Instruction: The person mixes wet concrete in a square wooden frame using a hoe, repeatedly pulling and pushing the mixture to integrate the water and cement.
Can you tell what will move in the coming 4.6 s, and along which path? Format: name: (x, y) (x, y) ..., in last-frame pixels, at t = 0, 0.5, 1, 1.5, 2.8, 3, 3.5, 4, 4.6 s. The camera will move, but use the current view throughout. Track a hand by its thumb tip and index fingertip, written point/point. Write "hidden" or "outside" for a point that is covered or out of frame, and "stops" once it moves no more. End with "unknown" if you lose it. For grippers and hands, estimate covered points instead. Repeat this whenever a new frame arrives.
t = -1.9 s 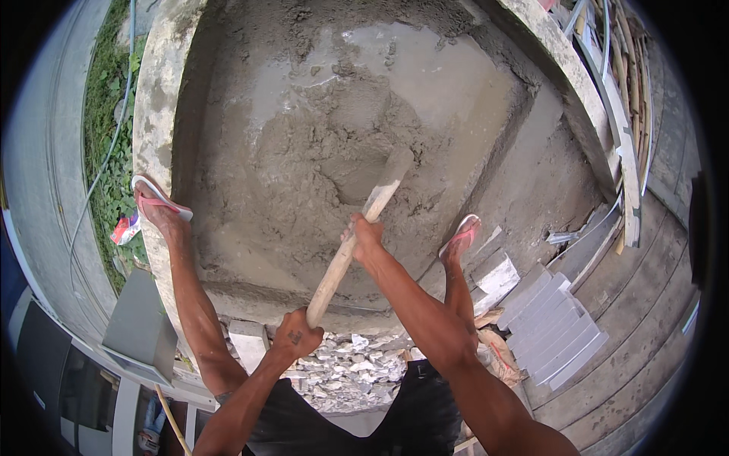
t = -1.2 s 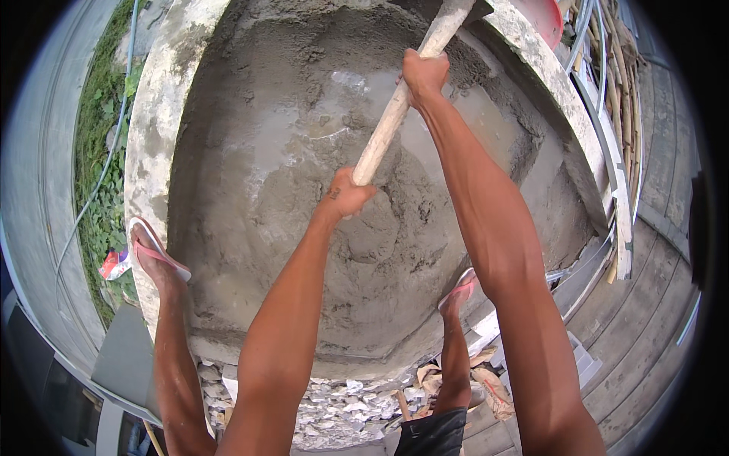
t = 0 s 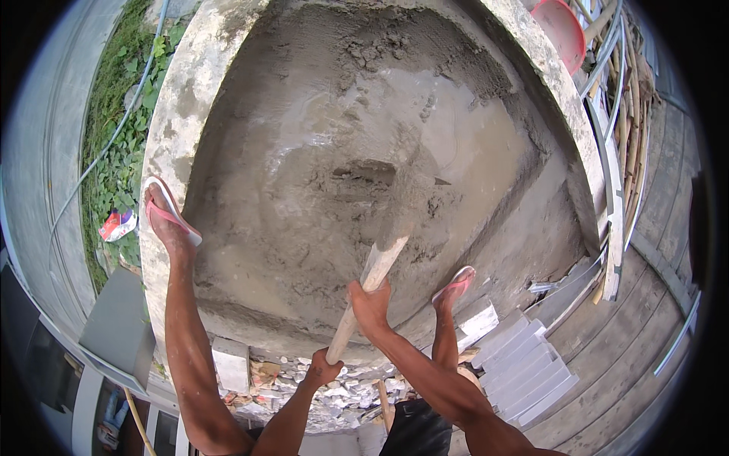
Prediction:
wooden-handled hoe: (382, 261) outside (372, 89) (364, 230) (418, 62) (378, 107) (379, 284) (418, 71) (308, 30)
left hand: (342, 359)/(339, 353) (372, 170)/(370, 173) (371, 251)/(368, 256) (349, 363)/(348, 359) (406, 218)/(402, 222) (391, 269)/(387, 271) (354, 378)/(351, 374) (346, 250)/(345, 241) (255, 193)/(255, 195)
right hand: (354, 277)/(363, 266) (368, 26)/(392, 23) (355, 118)/(373, 110) (342, 270)/(354, 260) (396, 87)/(414, 84) (370, 139)/(392, 128) (354, 312)/(364, 301) (380, 98)/(395, 90) (292, 52)/(297, 57)

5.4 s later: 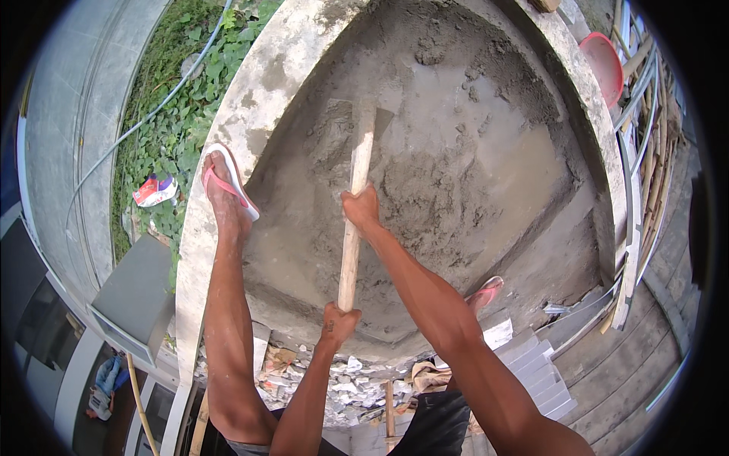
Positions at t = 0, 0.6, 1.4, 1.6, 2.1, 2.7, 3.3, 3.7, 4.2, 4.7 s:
wooden-handled hoe: (361, 164) (434, 259) (455, 131) (439, 162) (429, 275) (535, 167) (476, 190) (449, 256) (428, 329) (533, 207)
left hand: (356, 312)/(353, 316) (368, 331)/(366, 324) (408, 242)/(399, 231) (398, 280)/(391, 271) (390, 379)/(383, 372) (444, 260)/(438, 245) (413, 285)/(405, 275) (405, 358)/(399, 352) (363, 404)/(359, 394) (492, 300)/(485, 303)
right hand: (343, 194)/(358, 187) (408, 271)/(420, 260) (437, 130)/(439, 134) (419, 167)/(422, 170) (411, 287)/(414, 286) (515, 169)/(514, 172) (457, 189)/(454, 194) (431, 262)/(430, 264) (415, 339)/(416, 340) (511, 200)/(509, 203)

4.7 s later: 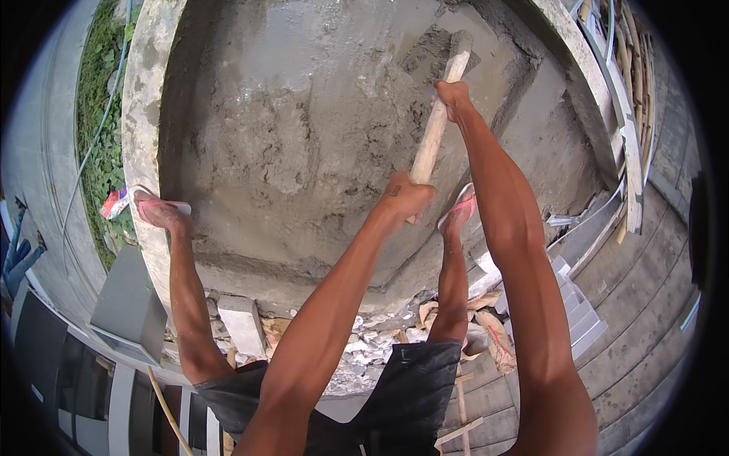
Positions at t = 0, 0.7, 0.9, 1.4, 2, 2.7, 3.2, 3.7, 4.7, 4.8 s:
wooden-handled hoe: (453, 75) (342, 286) (351, 271) (463, 142) (433, 177) (335, 306) (370, 168) (307, 113) (200, 186) (198, 189)
left hand: (432, 195)/(424, 202) (204, 325)/(203, 316) (230, 357)/(228, 343) (382, 275)/(374, 266) (386, 280)/(372, 274) (201, 354)/(200, 343) (335, 303)/(331, 295) (303, 296)/(298, 279) (167, 296)/(169, 290) (166, 295)/(167, 290)
right hand: (433, 82)/(437, 89) (295, 282)/(301, 281) (314, 270)/(318, 273) (431, 152)/(438, 151) (411, 182)/(410, 184) (294, 304)/(299, 302) (347, 188)/(367, 178) (287, 152)/(302, 138) (201, 195)/(209, 193) (202, 195)/(209, 195)

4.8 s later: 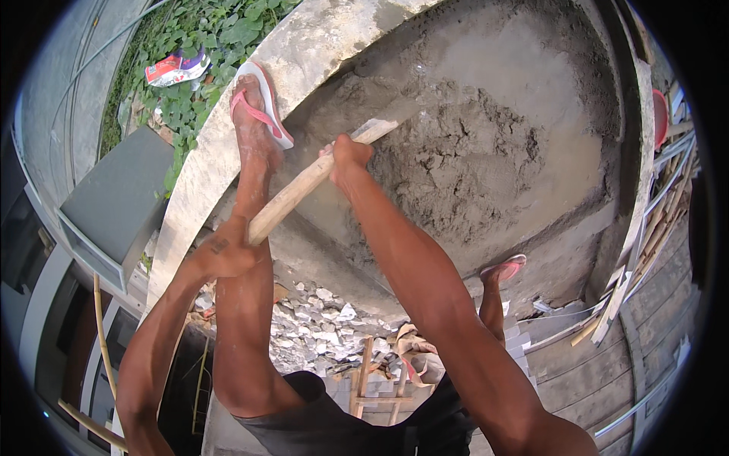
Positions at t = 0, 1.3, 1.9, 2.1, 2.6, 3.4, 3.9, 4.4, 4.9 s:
wooden-handled hoe: (367, 133) (498, 169) (461, 216) (438, 292) (455, 206) (405, 172) (442, 261) (419, 320) (471, 221)
left hand: (254, 246)/(245, 236) (398, 275)/(396, 262) (433, 343)/(428, 336) (398, 361)/(393, 352) (412, 334)/(406, 330) (426, 303)/(424, 305) (396, 373)/(389, 365) (350, 363)/(342, 358) (402, 334)/(393, 327)
right hand: (340, 137)/(343, 139) (469, 183)/(482, 176) (442, 249)/(449, 239) (425, 307)/(429, 304) (432, 231)/(442, 226) (389, 194)/(412, 176) (421, 281)/(424, 278) (409, 330)/(415, 325) (450, 234)/(453, 231)

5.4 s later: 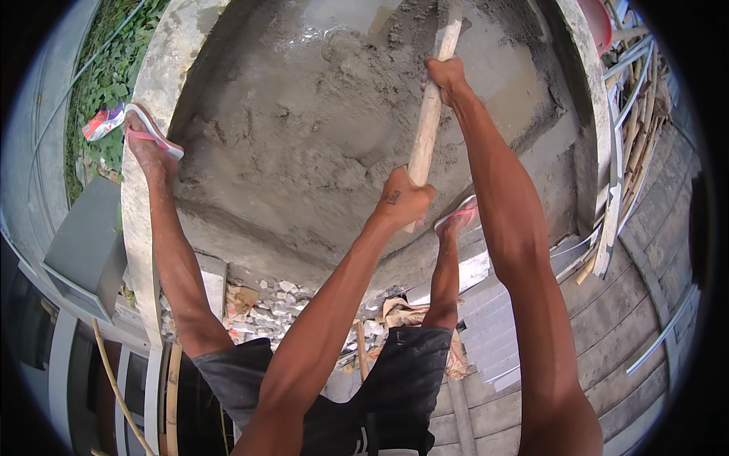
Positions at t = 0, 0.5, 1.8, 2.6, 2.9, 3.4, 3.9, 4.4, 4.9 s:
wooden-handled hoe: (449, 43) (360, 201) (507, 94) (440, 165) (368, 261) (446, 156) (538, 133) (440, 194) (336, 286)
left hand: (429, 193)/(422, 194) (243, 323)/(240, 305) (448, 221)/(440, 206) (359, 287)/(348, 268) (249, 302)/(251, 288) (424, 283)/(415, 277) (499, 211)/(486, 207) (373, 286)/(360, 269) (170, 284)/(170, 269)
right hand: (423, 61)/(427, 68) (325, 206)/(326, 208) (477, 100)/(484, 101) (409, 174)/(408, 177) (337, 257)/(341, 254) (425, 167)/(425, 169) (517, 123)/(516, 126) (415, 192)/(415, 196) (308, 270)/(310, 266)

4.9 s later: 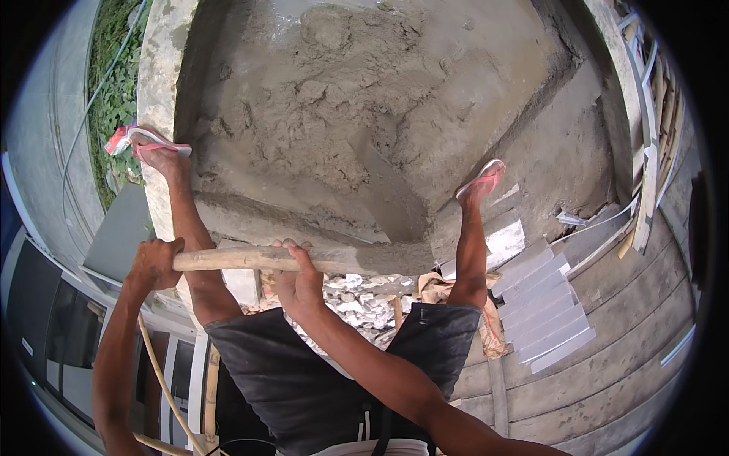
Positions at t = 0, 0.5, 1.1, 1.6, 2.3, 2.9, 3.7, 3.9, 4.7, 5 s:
wooden-handled hoe: (327, 260) (375, 149) (394, 141) (381, 185) (216, 84) (197, 177) (221, 197) (204, 178) (232, 208) (203, 166)
left hand: (178, 266)/(177, 253) (315, 286)/(300, 268) (364, 269)/(346, 256) (338, 285)/(329, 269) (209, 193)/(209, 186) (187, 263)/(185, 253) (211, 286)/(210, 281) (199, 263)/(197, 257) (236, 307)/(236, 299) (223, 261)/(222, 253)
right hand: (293, 245)/(297, 241) (347, 153)/(349, 158) (363, 147)/(363, 151) (362, 193)/(370, 187) (228, 70)/(243, 63) (205, 168)/(215, 162) (219, 203)/(228, 195) (206, 175)/(215, 170) (233, 218)/(236, 217) (211, 170)/(217, 168)

